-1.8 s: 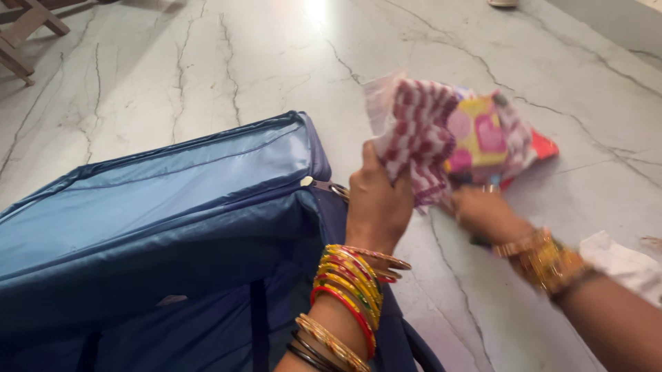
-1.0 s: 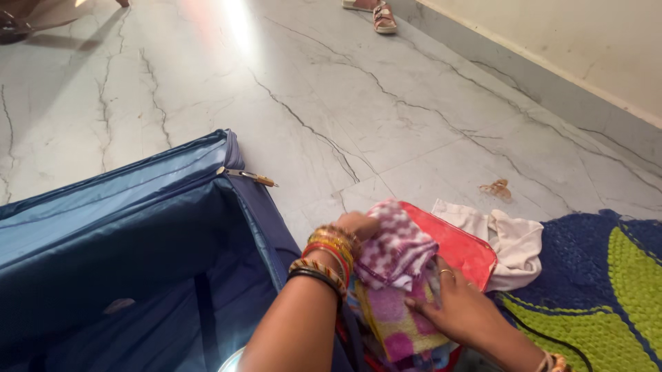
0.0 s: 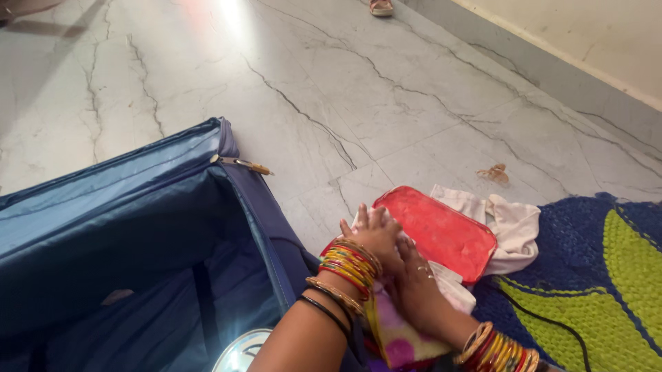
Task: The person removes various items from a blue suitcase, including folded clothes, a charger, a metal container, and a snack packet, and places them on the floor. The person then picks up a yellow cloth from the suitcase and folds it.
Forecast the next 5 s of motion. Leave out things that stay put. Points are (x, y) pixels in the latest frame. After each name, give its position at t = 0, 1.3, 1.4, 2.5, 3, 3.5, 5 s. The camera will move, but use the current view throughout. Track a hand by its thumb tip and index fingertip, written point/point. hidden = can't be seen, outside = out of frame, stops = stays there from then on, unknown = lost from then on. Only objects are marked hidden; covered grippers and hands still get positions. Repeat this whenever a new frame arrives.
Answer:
maroon and white checkered cloth: (379, 222) (355, 208) (355, 203) (334, 214) hidden hidden outside
bundle of small cloths with yellow and pink top: (401, 329) (399, 266) (400, 262) (393, 271) (398, 281) stops
red and gold zip pouch: (434, 243) (399, 223) (394, 218) (391, 217) hidden hidden hidden
left hand: (402, 256)/(395, 216) (359, 238)/(342, 218) (362, 244)/(350, 225) (377, 239)/(367, 201) (375, 200)/(373, 197) (287, 223)/(289, 220) outside
right hand: (386, 282)/(392, 245) (431, 245)/(438, 246) (416, 238)/(426, 212) (404, 251)/(378, 209) (392, 211)/(398, 210) (300, 246)/(311, 245) outside

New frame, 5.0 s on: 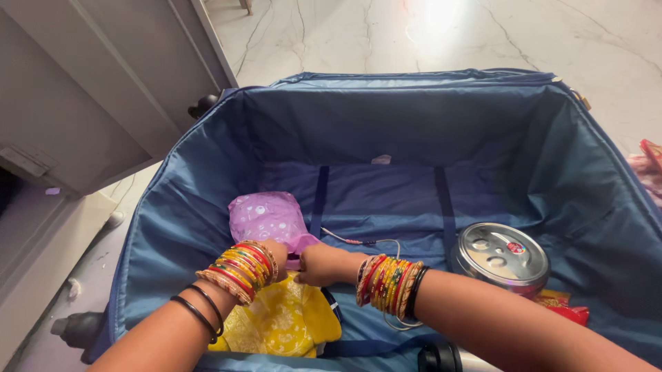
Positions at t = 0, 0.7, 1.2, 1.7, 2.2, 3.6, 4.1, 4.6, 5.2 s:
yellow patterned cloth: (279, 318) (272, 316) (302, 281) (334, 241) (335, 181) (198, 261) (201, 262) (251, 271) (270, 272)
navy and white printed cloth: (331, 308) (331, 308) (331, 308) (331, 308) (331, 308) (271, 311) (268, 318) (311, 316) (382, 267)
left hand: (280, 276)/(274, 264) (276, 263)/(277, 259) (297, 209)/(303, 211) (328, 204)/(321, 208) (320, 160)/(324, 166) (236, 209)/(218, 195) (229, 212)/(218, 209) (268, 212)/(269, 217) (273, 224)/(259, 217)
right hand: (294, 281)/(309, 274) (287, 287)/(289, 290) (315, 238)/(301, 231) (349, 186)/(344, 162) (353, 163)/(394, 85) (289, 263)/(302, 272) (278, 277)/(286, 286) (304, 273)/(307, 271) (387, 213)/(380, 208)

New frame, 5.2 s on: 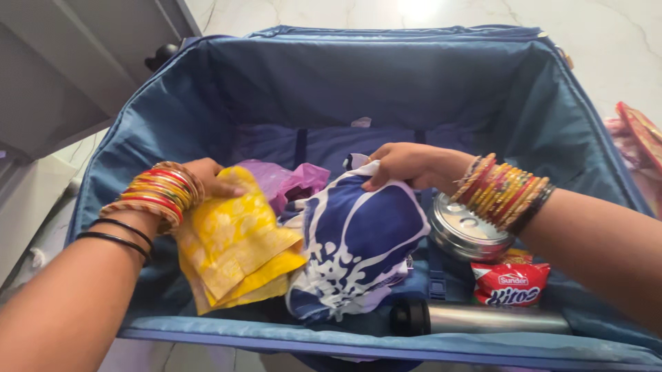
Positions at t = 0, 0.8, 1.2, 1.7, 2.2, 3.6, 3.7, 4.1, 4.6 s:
yellow patterned cloth: (236, 243) (291, 254) stops
navy and white printed cloth: (357, 240) (402, 81) (411, 63) (404, 24) outside hidden hidden outside hidden
left hand: (243, 195)/(229, 187) (282, 105)/(320, 95) (330, 116)/(368, 115) (305, 95)/(347, 84) (348, 50)/(364, 16) outside outside (329, 27)/(338, 37) (314, 31)/(342, 6)
right hand: (365, 185)/(358, 180) (419, 32)/(396, 27) (423, 31)/(398, 9) (411, 45)/outside (327, 108)/(370, 13) outside outside (341, 109)/(343, 49) outside

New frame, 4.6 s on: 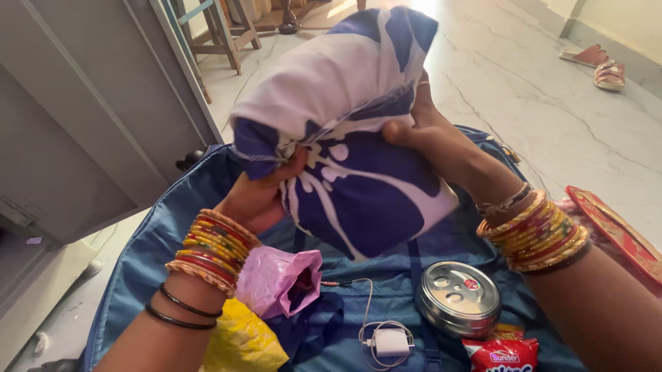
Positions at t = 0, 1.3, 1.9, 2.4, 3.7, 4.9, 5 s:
navy and white printed cloth: (343, 136) (395, 180) (493, 202) outside hidden outside outside
left hand: (304, 155)/(325, 133) (394, 197)/(396, 166) (508, 215)/(509, 168) outside unknown
right hand: (382, 136)/(401, 67) (450, 163)/(497, 121) (581, 198)/outside outside unknown

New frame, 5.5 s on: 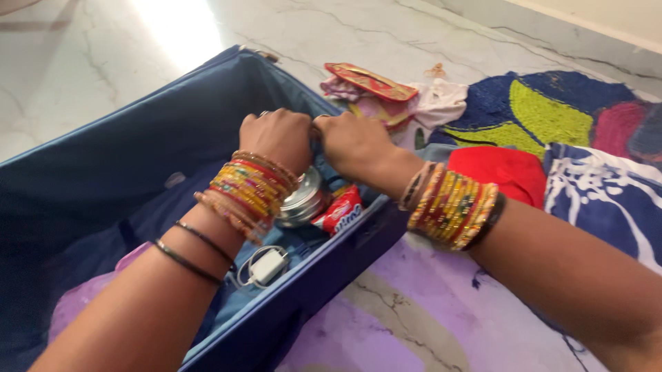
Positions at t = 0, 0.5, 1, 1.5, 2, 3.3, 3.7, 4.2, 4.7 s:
white charger with cable: (267, 267) (267, 267) (267, 267) (274, 263) (275, 266) (250, 198) (259, 189) (251, 184) (275, 132)
left hand: (298, 143)/(301, 142) (214, 202)/(215, 199) (258, 247)/(255, 246) (278, 255)/(279, 252) (274, 269)/(278, 261) (254, 194)/(245, 185) (236, 168)/(238, 149) (197, 155)/(211, 160) (201, 161)/(195, 181)
right hand: (326, 136)/(322, 137) (220, 191)/(230, 192) (256, 233)/(262, 223) (258, 240)/(260, 229) (256, 225)/(259, 221) (246, 182)/(254, 188) (254, 184)/(263, 168) (254, 177)/(263, 170) (271, 120)/(290, 115)

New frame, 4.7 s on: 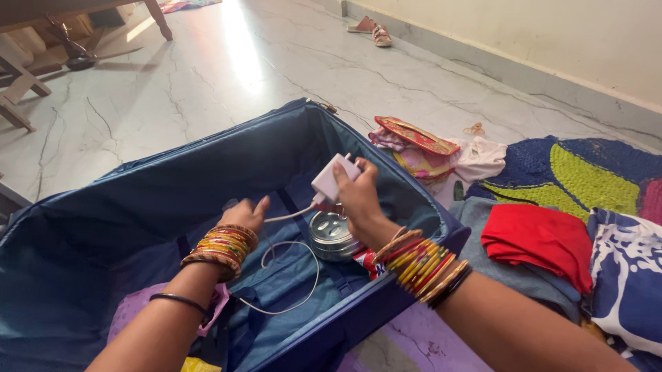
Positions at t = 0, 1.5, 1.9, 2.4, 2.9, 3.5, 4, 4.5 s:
white charger with cable: (336, 178) (374, 112) (377, 124) (352, 165) (375, 103) (373, 142) (357, 157) (377, 189)
left hand: (269, 196)/(259, 213) (350, 185)/(352, 186) (359, 190)/(354, 192) (318, 125)/(319, 119) (349, 167)/(356, 173) (353, 149)/(345, 146) (332, 121)/(337, 116) (330, 146)/(340, 145)
right hand: (338, 167)/(353, 164) (376, 105)/(386, 83) (368, 131)/(379, 96) (354, 170)/(344, 133) (396, 97)/(381, 75) (371, 140)/(363, 114) (366, 150)/(347, 121) (380, 181)/(347, 159)

